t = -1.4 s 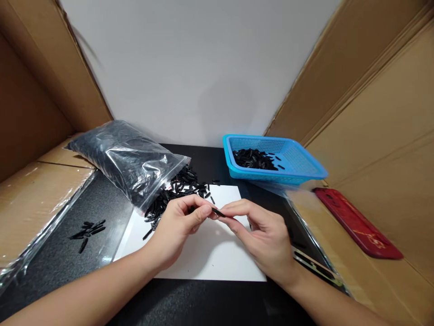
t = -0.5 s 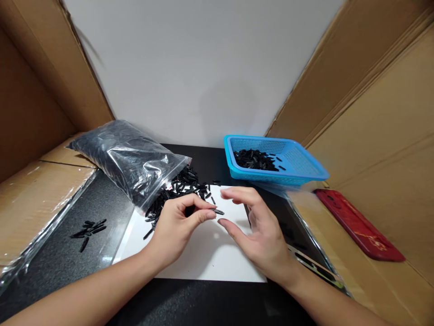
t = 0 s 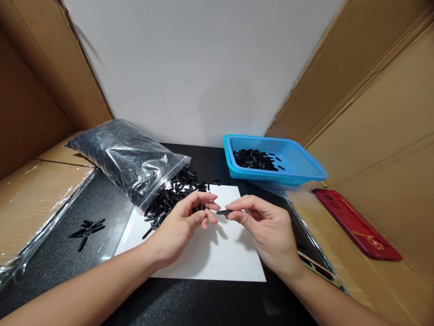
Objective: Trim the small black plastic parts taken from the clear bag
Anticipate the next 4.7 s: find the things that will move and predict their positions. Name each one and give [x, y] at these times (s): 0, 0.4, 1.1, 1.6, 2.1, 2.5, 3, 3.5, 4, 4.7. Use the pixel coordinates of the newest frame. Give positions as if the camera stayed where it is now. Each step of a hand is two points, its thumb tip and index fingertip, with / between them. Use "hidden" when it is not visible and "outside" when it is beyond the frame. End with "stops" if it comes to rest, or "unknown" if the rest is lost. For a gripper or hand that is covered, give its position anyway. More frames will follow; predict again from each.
small black plastic part: hidden [206, 207] [216, 212] [219, 210] [223, 204] hidden hidden hidden hidden hidden
small black plastic part: hidden hidden hidden hidden [211, 206] [217, 210] [219, 210] hidden hidden hidden
small black plastic part: hidden hidden hidden hidden hidden hidden [211, 203] [215, 206] [216, 209] [222, 203]
left hand: [212, 212]/[216, 199] [218, 209]/[214, 204] [220, 213]/[215, 191] [216, 206]/[210, 204] [216, 208]/[215, 201] [219, 212]/[215, 206] [213, 203]/[211, 205] [216, 205]/[215, 203] [217, 211]/[216, 205] [202, 215]/[205, 209]
right hand: [225, 209]/[226, 213] [232, 198]/[233, 199] [222, 208]/[218, 210] [224, 205]/[223, 210] [229, 198]/[233, 210] [220, 211]/[220, 209] [223, 209]/[220, 212] [242, 197]/[242, 206] [223, 207]/[216, 205] [223, 201]/[220, 199]

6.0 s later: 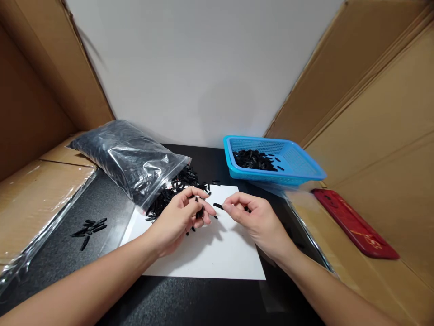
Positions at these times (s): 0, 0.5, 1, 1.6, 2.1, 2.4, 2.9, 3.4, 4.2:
small black plastic part: hidden hidden hidden hidden hidden [214, 211] [216, 210] [221, 205] [219, 208]
left hand: [208, 203]/[208, 200] [218, 201]/[213, 214] [219, 202]/[212, 215] [215, 199]/[212, 212] [216, 213]/[219, 201] [219, 212]/[219, 198] [216, 210]/[218, 192] [214, 207]/[218, 200] [220, 211]/[221, 208]
right hand: [222, 204]/[224, 213] [222, 206]/[221, 202] [229, 205]/[221, 206] [231, 202]/[228, 215] [223, 204]/[224, 208] [241, 186]/[245, 209] [221, 209]/[214, 209] [227, 200]/[229, 211] [224, 201]/[231, 215]

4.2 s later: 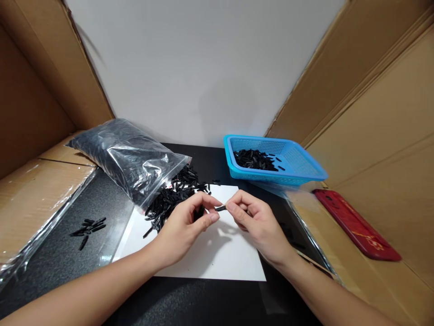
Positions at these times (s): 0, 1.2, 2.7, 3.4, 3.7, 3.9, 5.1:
left hand: [221, 212]/[222, 208] [213, 222]/[214, 235] [221, 210]/[215, 193] [214, 217]/[216, 204] [222, 214]/[220, 208] [222, 216]/[223, 209] [214, 214]/[215, 186]
right hand: [225, 202]/[231, 216] [220, 230]/[222, 232] [220, 212]/[211, 209] [221, 209]/[215, 212] [222, 207]/[222, 216] [221, 207]/[222, 220] [231, 192]/[229, 203]

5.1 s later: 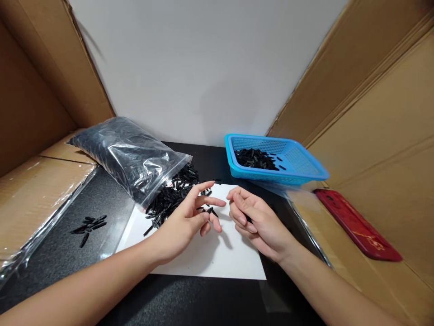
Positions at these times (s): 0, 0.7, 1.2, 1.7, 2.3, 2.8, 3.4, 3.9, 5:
small black plastic part: hidden hidden hidden [205, 204] [218, 211] [217, 210] [222, 207] hidden hidden
left hand: [214, 212]/[216, 185] [217, 210]/[218, 198] [205, 219]/[216, 195] [214, 203]/[214, 185] [223, 213]/[220, 188] [218, 205]/[221, 188] [215, 225]/[224, 227] [215, 204]/[220, 196] [205, 217]/[209, 217]
right hand: [232, 191]/[229, 202] [225, 206]/[218, 205] [225, 208]/[219, 208] [263, 208]/[259, 215] [224, 210]/[214, 209] [225, 210]/[220, 213] [229, 202]/[235, 215] [244, 201]/[249, 211] [225, 209]/[224, 212]

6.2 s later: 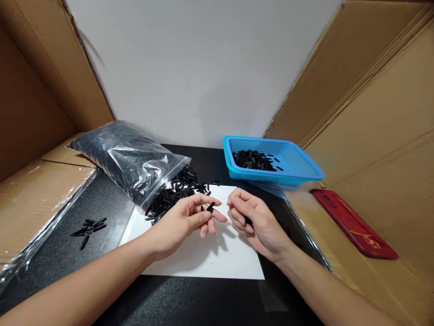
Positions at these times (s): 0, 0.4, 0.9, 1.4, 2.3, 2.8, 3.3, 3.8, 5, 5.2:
small black plastic part: [211, 207] [214, 214] [218, 210] [221, 208] hidden hidden hidden hidden hidden hidden
small black plastic part: hidden hidden hidden [211, 204] [219, 215] [220, 214] [220, 214] hidden hidden hidden
small black plastic part: hidden hidden hidden hidden hidden hidden hidden [209, 207] [220, 213] [219, 213]
left hand: [220, 210]/[222, 205] [223, 217]/[229, 214] [219, 215]/[221, 201] [215, 201]/[219, 203] [217, 209]/[220, 201] [221, 216]/[222, 206] [201, 222]/[215, 197] [219, 212]/[213, 198] [202, 227]/[199, 217] [204, 220]/[199, 215]
right hand: [231, 196]/[232, 207] [222, 212]/[214, 210] [224, 210]/[221, 212] [227, 207]/[227, 209] [221, 215]/[215, 214] [218, 220]/[212, 226] [222, 212]/[220, 216] [242, 201]/[243, 211] [224, 212]/[219, 211] [224, 213]/[220, 212]

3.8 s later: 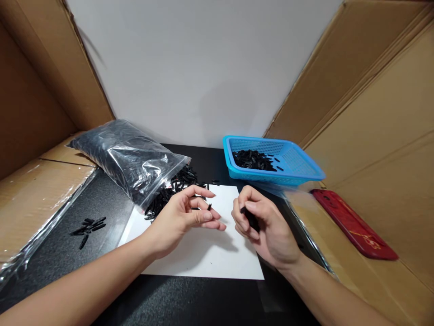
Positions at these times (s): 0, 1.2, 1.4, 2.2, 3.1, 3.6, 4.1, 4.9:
small black plastic part: [209, 207] [219, 213] [218, 213] [219, 212] [217, 214] [216, 215] [218, 209] [220, 208]
handful of black plastic parts: hidden hidden hidden [177, 192] [195, 236] [192, 223] [198, 231] [194, 222]
left hand: [219, 212]/[213, 198] [201, 227]/[199, 217] [204, 220]/[198, 215] [192, 185]/[184, 189] [215, 199]/[214, 217] [198, 201]/[207, 209] [218, 213]/[218, 214] [211, 199]/[223, 207]
right hand: [242, 201]/[243, 211] [224, 212]/[219, 211] [223, 213]/[220, 212] [223, 212]/[226, 217] [204, 226]/[200, 227] [219, 211]/[219, 213] [222, 209]/[221, 209] [224, 209]/[224, 209]

